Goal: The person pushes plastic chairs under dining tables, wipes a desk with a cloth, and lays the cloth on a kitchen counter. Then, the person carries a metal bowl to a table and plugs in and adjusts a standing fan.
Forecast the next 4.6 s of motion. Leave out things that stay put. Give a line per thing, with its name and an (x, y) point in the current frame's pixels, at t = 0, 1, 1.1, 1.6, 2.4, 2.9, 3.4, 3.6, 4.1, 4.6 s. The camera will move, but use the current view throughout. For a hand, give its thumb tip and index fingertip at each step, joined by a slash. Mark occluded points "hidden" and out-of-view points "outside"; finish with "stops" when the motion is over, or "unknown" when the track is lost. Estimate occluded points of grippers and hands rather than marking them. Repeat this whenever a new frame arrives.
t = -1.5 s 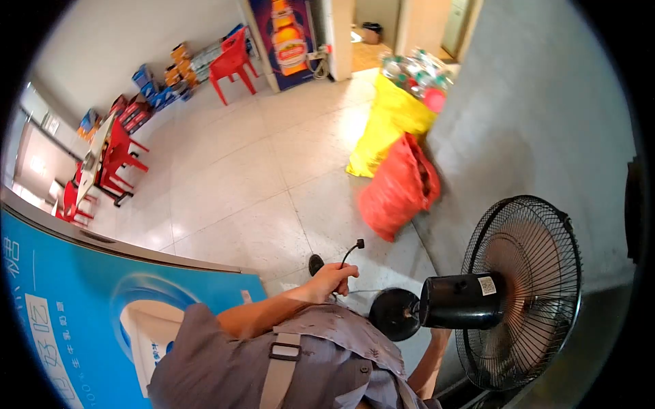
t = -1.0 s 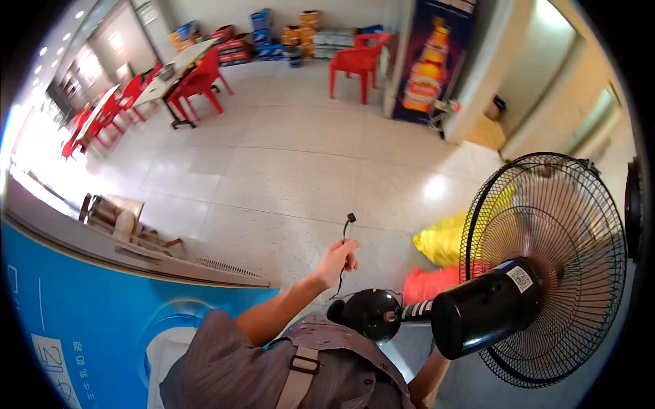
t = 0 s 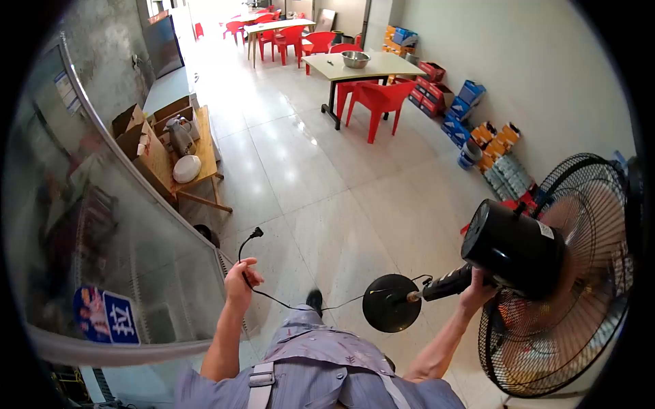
black standing fan: (496, 268) (364, 64) (355, 58) (310, 28) (293, 19) (294, 16) (310, 13) (316, 13) (336, 12) (354, 15)
left hand: (245, 262)/(255, 260) (264, 98)/(270, 100) (259, 94)/(264, 95) (237, 67)/(241, 68) (241, 40)/(242, 42) (248, 31)/(249, 32) (278, 22)/(279, 24) (289, 23)/(290, 24) (314, 29)/(314, 30) (320, 32)/(320, 33)
right hand: (478, 264)/(490, 258) (349, 64)/(360, 65) (339, 62)/(350, 60) (301, 30)/(310, 30) (285, 20)/(291, 20) (292, 17)/(295, 16) (308, 13)/(312, 14) (315, 14)/(318, 14) (336, 13)/(339, 14) (353, 16)/(356, 17)

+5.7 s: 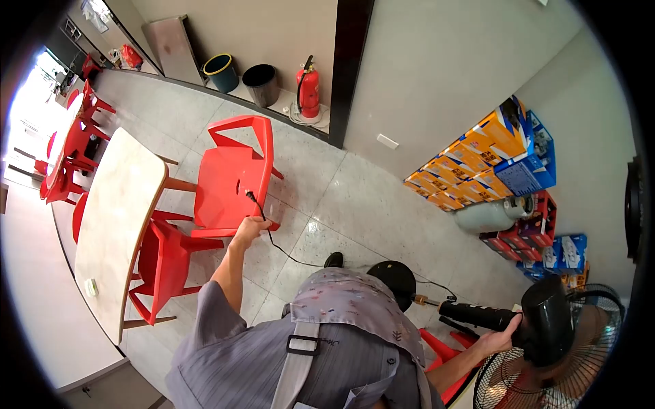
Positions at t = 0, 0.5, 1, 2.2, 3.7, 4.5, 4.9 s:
black standing fan: (524, 329) (524, 291) (489, 241) (461, 260) (440, 253) (453, 254) (456, 253)
red plastic armchair: (233, 184) (231, 154) (216, 116) (239, 108) stops
left hand: (269, 220)/(268, 226) (270, 165)/(268, 171) (258, 100)/(259, 105) (381, 144)/(381, 148) (383, 146)/(384, 149) (319, 183)/(314, 185) (340, 169)/(340, 168)
right hand: (519, 317)/(523, 314) (515, 279)/(523, 281) (478, 233)/(485, 237) (450, 247)/(455, 255) (460, 235)/(462, 244) (435, 233)/(452, 246) (360, 236)/(374, 248)

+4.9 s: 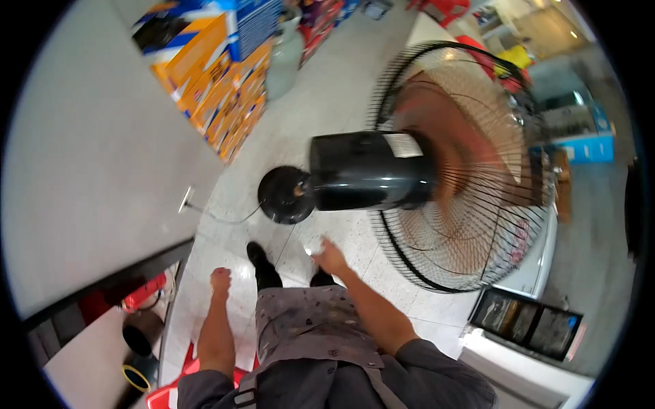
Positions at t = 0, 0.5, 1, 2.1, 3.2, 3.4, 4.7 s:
left hand: (229, 270)/(227, 269) (274, 233)/(267, 227) (324, 243)/(322, 243) (427, 195)/(426, 196) (515, 181)/(511, 181) (505, 183)/(501, 183) (512, 198)/(509, 198)
right hand: (312, 257)/(323, 237) (406, 264)/(407, 258) (417, 289)/(416, 292) (479, 235)/(476, 237) (507, 217)/(505, 218) (516, 195)/(516, 194) (516, 152)/(517, 147)

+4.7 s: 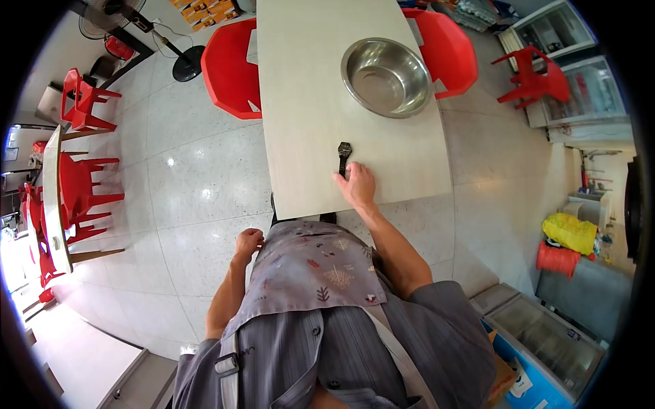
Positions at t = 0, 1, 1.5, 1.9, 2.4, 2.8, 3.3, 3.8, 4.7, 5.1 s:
black standing fan: (141, 22) (141, 22) (141, 22) (141, 22) (141, 22) (141, 22) (141, 22) (141, 22) (135, 11) (134, 9)
left hand: (261, 234)/(263, 233) (276, 260)/(277, 259) (266, 268)/(266, 268) (245, 265)/(246, 265) (190, 253)/(192, 253) (168, 225)/(172, 226) (131, 166)/(134, 168) (86, 59)/(92, 60) (86, 22)/(87, 20) (84, 22)/(88, 17)
right hand: (339, 174)/(350, 169) (337, 173)/(350, 173) (345, 171)/(353, 174) (346, 170)/(353, 171) (265, 158)/(270, 155) (188, 125)/(192, 121) (154, 53)/(159, 49) outside outside outside

